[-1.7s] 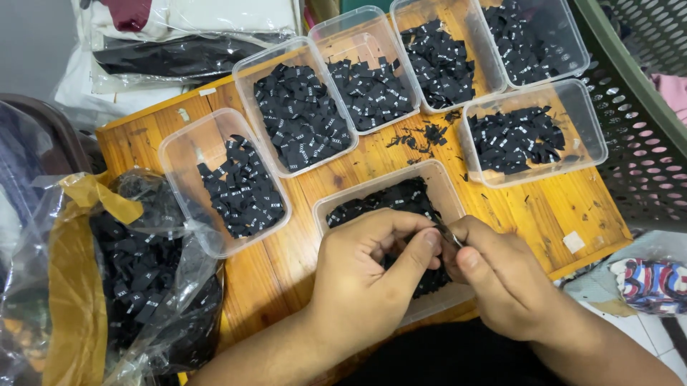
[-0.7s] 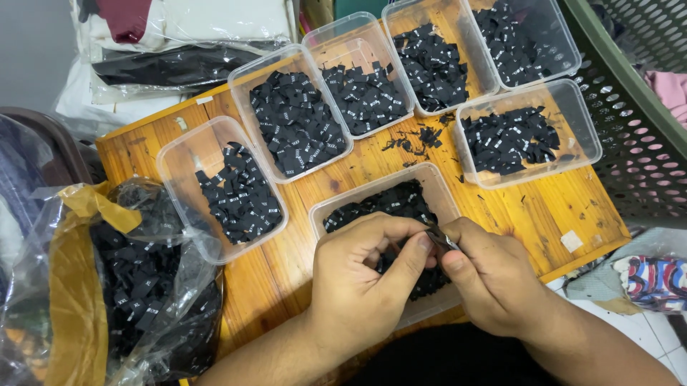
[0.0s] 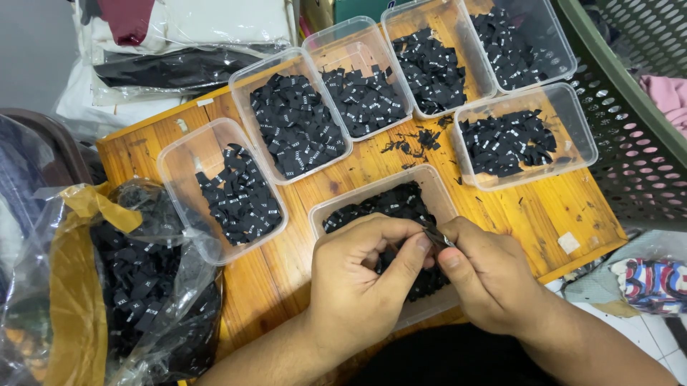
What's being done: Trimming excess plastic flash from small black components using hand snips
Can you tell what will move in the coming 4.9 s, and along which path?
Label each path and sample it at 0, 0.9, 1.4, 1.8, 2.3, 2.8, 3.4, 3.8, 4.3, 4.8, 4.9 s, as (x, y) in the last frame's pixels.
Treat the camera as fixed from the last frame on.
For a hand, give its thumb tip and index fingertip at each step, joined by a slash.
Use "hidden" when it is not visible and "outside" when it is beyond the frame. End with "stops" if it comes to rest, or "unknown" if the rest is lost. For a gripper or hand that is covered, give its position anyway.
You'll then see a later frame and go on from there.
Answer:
black metal hand snips: (441, 238) (443, 241) (445, 236) (458, 228) (494, 226) (485, 216) (502, 221) (484, 221) (475, 219) (440, 240) (439, 240)
small black label piece: (428, 232) (430, 236) (433, 234) (430, 230) (449, 246) (435, 237) (431, 236) (433, 235) (430, 231) (417, 230) (416, 230)
left hand: (426, 236)/(430, 245) (423, 240)/(430, 253) (425, 236)/(434, 252) (422, 235)/(433, 227) (448, 271)/(450, 227) (435, 248)/(430, 242) (429, 240)/(436, 234) (429, 243)/(434, 222) (423, 235)/(432, 230) (415, 235)/(417, 238) (414, 235)/(419, 238)
right hand: (446, 253)/(436, 253) (449, 254)/(433, 256) (456, 248)/(442, 255) (467, 245)/(458, 260) (466, 242)/(466, 247) (455, 236)/(448, 241) (459, 239)/(457, 227) (449, 241)/(448, 231) (475, 246)/(439, 226) (451, 258)/(432, 258) (451, 256)/(428, 254)

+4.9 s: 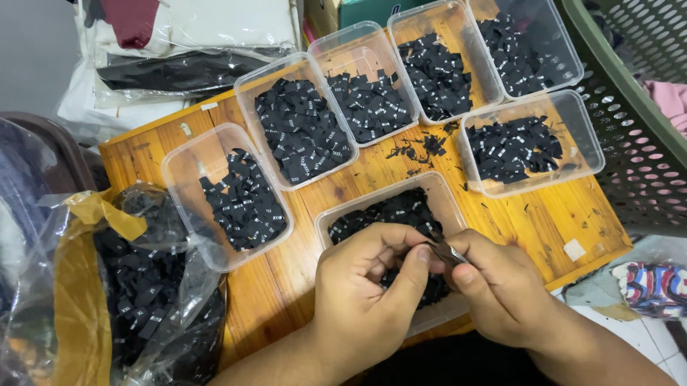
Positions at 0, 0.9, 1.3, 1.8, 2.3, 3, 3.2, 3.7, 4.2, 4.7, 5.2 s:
black metal hand snips: (448, 251) (448, 254) (446, 255) (489, 234) (478, 228) (478, 210) (469, 169) (420, 108) (543, 129) (458, 201) (477, 214)
small black label piece: (427, 243) (429, 247) (431, 249) (437, 244) (439, 242) (434, 230) (428, 183) (400, 117) hidden hidden hidden
left hand: (425, 249)/(431, 252) (426, 253)/(427, 253) (429, 258)/(431, 258) (429, 247)/(441, 242) (433, 249)/(441, 241) (417, 236)/(424, 225) (401, 221)/(406, 216) (407, 249)/(401, 254) (390, 274)/(404, 271) (388, 261)/(393, 255) (408, 250)/(417, 237)
right hand: (461, 268)/(436, 265) (455, 272)/(436, 263) (455, 271)/(436, 260) (467, 254)/(459, 240) (450, 243)/(452, 248) (451, 229)/(451, 231) (440, 180)/(448, 190) (410, 119)/(414, 131) (506, 134)/(505, 137) (439, 211)/(436, 196) (454, 229)/(448, 208)

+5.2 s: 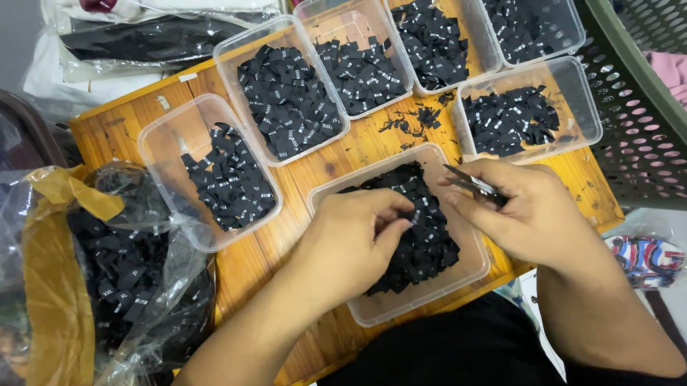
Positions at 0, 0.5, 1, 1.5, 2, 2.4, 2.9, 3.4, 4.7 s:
black metal hand snips: (476, 186) (427, 213) (411, 230) (486, 194) (506, 176) (508, 169) (493, 178) (465, 204) (453, 223)
small black label piece: hidden hidden hidden (423, 208) (436, 208) (448, 230) (423, 211) stops
left hand: (404, 224)/(413, 211) (369, 226)/(377, 226) (368, 216)/(377, 217) (404, 225)/(413, 206) (414, 221)/(432, 210) (440, 228)/(446, 222) (421, 217)/(413, 217) (426, 220)/(429, 206) (419, 219)/(424, 216)
right hand: (452, 201)/(445, 180) (461, 223)/(439, 185) (436, 208)/(451, 223) (436, 214)/(435, 201) (444, 207)/(500, 204) (447, 206)/(497, 206) (477, 193)/(478, 208) (488, 212)/(446, 220) (460, 239)/(441, 220)

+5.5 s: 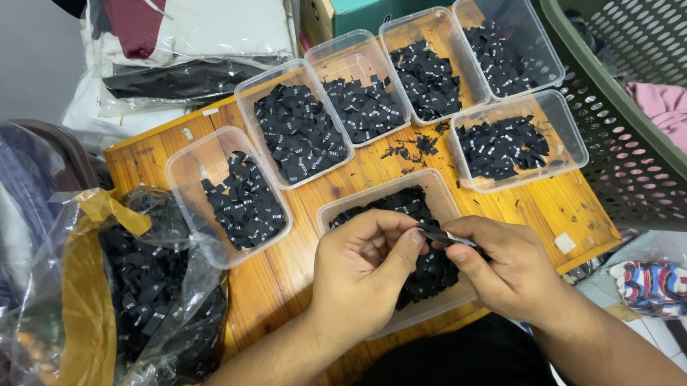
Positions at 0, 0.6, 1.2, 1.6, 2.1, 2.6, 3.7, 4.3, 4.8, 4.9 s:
black metal hand snips: (448, 238) (450, 241) (450, 243) (452, 245) (450, 243) (463, 210) (473, 235) (476, 211) (433, 238) (432, 238)
small black label piece: (422, 228) (425, 231) (426, 235) (427, 237) (427, 236) (420, 224) (438, 243) (421, 227) stops
left hand: (419, 235)/(421, 232) (422, 240)/(425, 240) (425, 241)/(426, 247) (424, 244)/(428, 250) (425, 241)/(429, 253) (414, 234)/(419, 216) (432, 252)/(447, 214) (415, 231)/(412, 226) (410, 232)/(397, 219) (411, 233)/(396, 219)
right hand: (452, 252)/(435, 238) (455, 254)/(442, 238) (455, 253)/(440, 245) (458, 258)/(444, 243) (453, 254)/(444, 244) (481, 222)/(459, 231) (444, 252)/(448, 250) (499, 221)/(458, 229) (447, 255)/(432, 265) (446, 256)/(434, 264)

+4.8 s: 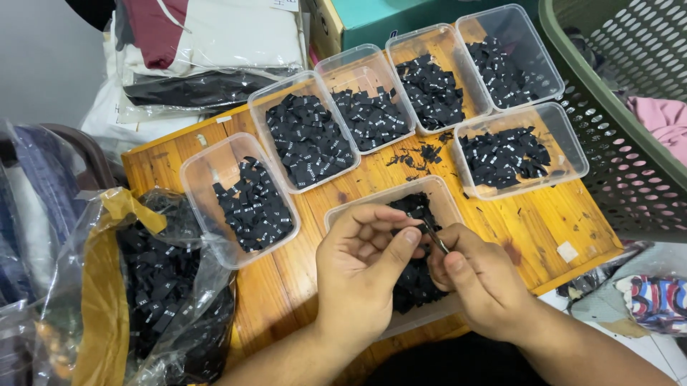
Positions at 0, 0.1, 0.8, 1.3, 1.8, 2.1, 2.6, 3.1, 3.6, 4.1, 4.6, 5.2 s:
black metal hand snips: (437, 240) (436, 240) (436, 242) (435, 241) (434, 242) (435, 242) (482, 225) (483, 223) (463, 136) (411, 110) (455, 163) (453, 192)
small black label piece: (422, 227) (422, 228) (424, 231) (423, 232) (423, 233) (424, 233) (441, 238) (436, 235) (429, 148) (394, 119) hidden hidden
left hand: (415, 232)/(402, 220) (416, 233)/(402, 220) (415, 235)/(405, 226) (417, 239)/(401, 225) (419, 240)/(400, 227) (418, 239)/(402, 228) (430, 244)/(416, 225) (422, 239)/(419, 206) (377, 202)/(387, 187) (397, 248)/(408, 243) (386, 230)/(403, 224) (380, 238)/(381, 243)
right hand: (450, 256)/(436, 267) (449, 257)/(438, 266) (444, 258)/(433, 260) (443, 257)/(432, 255) (442, 257)/(433, 259) (443, 257)/(432, 257) (457, 242)/(450, 230) (444, 240)/(445, 228) (431, 156)/(438, 145) (400, 133)/(399, 125) (446, 169)/(448, 168) (431, 207)/(431, 192)

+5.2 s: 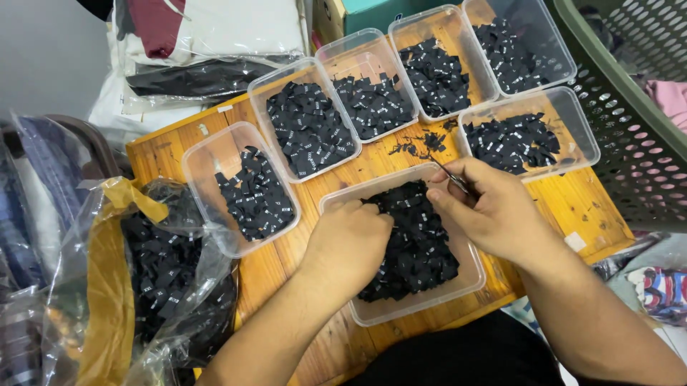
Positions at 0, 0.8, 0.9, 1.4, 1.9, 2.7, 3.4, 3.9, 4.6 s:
black metal hand snips: (455, 180) (461, 212) (461, 213) (462, 220) (457, 240) (502, 222) (470, 243) (488, 235) (480, 239)
left hand: (382, 227)/(383, 232) (413, 239)/(421, 207) (416, 243)/(418, 206) (388, 214)/(404, 197) (373, 229)/(395, 221) (382, 251)/(395, 256) (415, 246)/(421, 222) (423, 240)/(423, 210) (416, 236)/(422, 202)
right hand: (432, 195)/(433, 179) (435, 227)/(428, 217) (436, 227)/(432, 222) (445, 230)/(432, 212) (443, 244)/(423, 234) (467, 218)/(460, 216) (433, 258)/(430, 242) (447, 245)/(449, 245) (442, 253)/(456, 256)

